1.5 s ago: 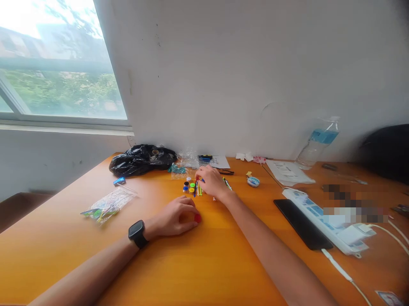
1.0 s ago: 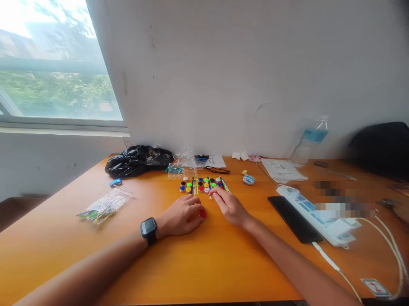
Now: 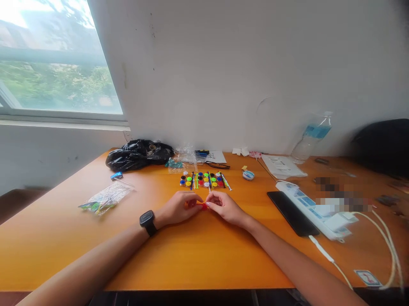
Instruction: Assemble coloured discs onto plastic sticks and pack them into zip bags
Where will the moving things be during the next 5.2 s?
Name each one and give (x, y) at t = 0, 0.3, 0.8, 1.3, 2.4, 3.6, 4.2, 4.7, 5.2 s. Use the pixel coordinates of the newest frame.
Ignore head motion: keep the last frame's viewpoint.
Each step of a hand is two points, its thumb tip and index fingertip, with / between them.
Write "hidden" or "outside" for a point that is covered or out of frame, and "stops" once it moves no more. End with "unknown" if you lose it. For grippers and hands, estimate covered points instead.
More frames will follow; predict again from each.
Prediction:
red plastic disc: (204, 207) (205, 206) (204, 209) (204, 208) (204, 208) (204, 208) (204, 208) (205, 208) (192, 204)
red plastic stick: (202, 204) (205, 205) (205, 206) (204, 207) (204, 207) (204, 207) (204, 207) (207, 200) (174, 192)
white plastic stick: hidden hidden hidden hidden hidden (194, 173) (198, 162) (218, 170) (217, 181)
left hand: (203, 207)/(203, 206) (205, 208)/(205, 211) (207, 217)/(204, 215) (188, 183)/(191, 180) (188, 176)/(191, 176) (183, 172)/(185, 169) (184, 169)/(185, 167) (207, 207)/(205, 206) (173, 197)/(168, 202)
right hand: (205, 204)/(207, 205) (204, 205)/(207, 207) (205, 206)/(206, 207) (218, 182)/(217, 195) (199, 179)/(197, 180) (196, 177)/(194, 176) (197, 162)/(197, 164) (219, 172)/(223, 175) (215, 185)/(220, 188)

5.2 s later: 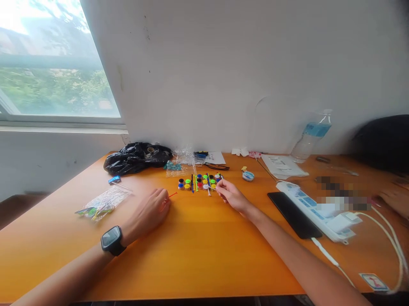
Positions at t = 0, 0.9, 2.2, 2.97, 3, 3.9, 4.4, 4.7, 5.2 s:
red plastic disc: (190, 208) (165, 201) stops
white plastic disc: hidden (201, 209) (203, 211) (201, 210) (201, 210) (201, 209) (201, 210) (193, 211) hidden
white plastic stick: (215, 183) (212, 191) (205, 208) (205, 209) (206, 209) (205, 210) (200, 211) (194, 207) (183, 195)
left hand: (170, 200)/(165, 206) (201, 204)/(199, 198) (203, 214)/(203, 217) (206, 216)/(204, 212) (205, 214)/(204, 208) (206, 217)/(209, 205) (202, 215)/(207, 212) (199, 213)/(196, 217) (182, 208)/(186, 206)
right hand: (213, 187)/(219, 191) (212, 191)/(216, 193) (204, 208)/(209, 210) (205, 201)/(206, 204) (205, 200)/(207, 203) (215, 185)/(215, 197) (213, 188)/(213, 199) (211, 189)/(212, 201) (202, 210)/(203, 212)

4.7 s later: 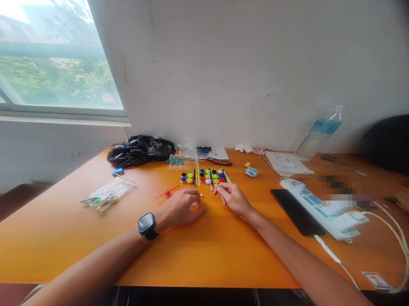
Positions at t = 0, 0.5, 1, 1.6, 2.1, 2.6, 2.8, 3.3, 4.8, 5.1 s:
white plastic disc: (196, 204) hidden hidden (158, 185) stops
white plastic stick: (197, 201) (186, 189) (173, 187) (157, 184) stops
blue plastic disc: (183, 179) (183, 179) (183, 179) (183, 179) hidden hidden hidden (189, 193) hidden (205, 202)
blue plastic stick: (195, 178) (195, 178) (195, 178) (195, 178) (195, 178) (196, 182) (197, 193) (197, 198) (215, 180) (213, 183)
left hand: (202, 207)/(199, 210) (185, 202)/(189, 200) (160, 199)/(164, 184) (179, 197)/(189, 183) (188, 191)/(194, 184) (192, 190)/(196, 190) (191, 191)/(196, 190) (191, 194)/(197, 192) (204, 212)/(214, 202) (201, 206)/(208, 203)
right hand: (215, 184)/(215, 196) (205, 204)/(205, 206) (200, 208)/(195, 194) (197, 208)/(193, 193) (197, 210)/(192, 193) (198, 210)/(194, 200) (201, 211)/(197, 211) (206, 204)/(196, 205) (218, 183)/(215, 185) (216, 186)/(214, 188)

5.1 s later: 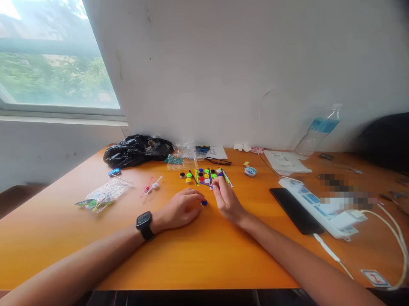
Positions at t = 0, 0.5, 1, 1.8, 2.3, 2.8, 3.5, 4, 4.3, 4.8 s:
blue plastic stick: (212, 183) (202, 195) (198, 195) (201, 199) (201, 199) (200, 201) stops
left hand: (199, 207)/(207, 203) (196, 194)/(199, 196) (196, 197)/(195, 198) (197, 200)/(200, 202) (198, 201)/(203, 201) (201, 202)/(203, 202) (200, 207)/(203, 207) (202, 209)/(203, 202) (190, 187)/(193, 181) (182, 184)/(191, 177)
right hand: (214, 186)/(212, 188) (206, 196)/(204, 195) (203, 197)/(203, 196) (202, 198)/(205, 198) (202, 198)/(206, 199) (204, 199)/(206, 201) (204, 199)/(206, 201) (204, 195)/(206, 198) (215, 176)/(213, 194) (212, 181)/(225, 188)

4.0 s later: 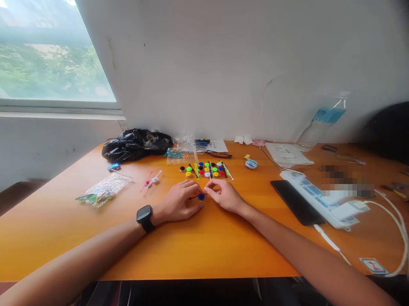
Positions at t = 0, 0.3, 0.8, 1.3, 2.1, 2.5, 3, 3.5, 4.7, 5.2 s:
left hand: (203, 202)/(204, 196) (191, 181)/(193, 174) (182, 177)/(191, 170) (185, 180)/(191, 177) (188, 178)/(187, 177) (188, 182)/(190, 181) (186, 182)/(196, 174) (188, 183)/(196, 176) (188, 183)/(194, 174) (186, 177)/(187, 182)
right hand: (205, 188)/(206, 192) (215, 170)/(213, 187) (213, 175)/(226, 181) (214, 176)/(230, 185) (220, 173)/(216, 186) (216, 175)/(209, 184) (207, 181)/(197, 179) (199, 189)/(195, 181) (201, 188)/(197, 191) (202, 189)/(198, 188)

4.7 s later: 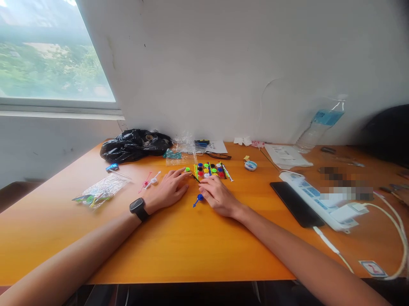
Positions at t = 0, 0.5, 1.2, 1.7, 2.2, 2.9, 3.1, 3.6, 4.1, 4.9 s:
blue plastic stick: (198, 200) (198, 200) (196, 186) (179, 181) (166, 177) stops
black plastic stick: (196, 178) (196, 178) (203, 173) (205, 174) (208, 175) (201, 185) (201, 186) (198, 191) (200, 195) (200, 197)
left hand: (187, 184)/(193, 175) (185, 178)/(187, 183) (197, 202)/(194, 205) (179, 181)/(173, 187) (201, 202)/(209, 196) (194, 186)/(197, 186) (194, 186)/(198, 188) (195, 191)/(201, 192) (197, 196)/(205, 198) (197, 203)/(202, 203)
right hand: (201, 189)/(196, 192) (201, 190)/(197, 189) (209, 183)/(201, 177) (210, 184)/(204, 177) (214, 179)/(209, 177) (206, 185)/(208, 185) (205, 185)/(205, 184) (203, 189)/(202, 190) (203, 194)/(202, 192) (202, 195)/(201, 194)

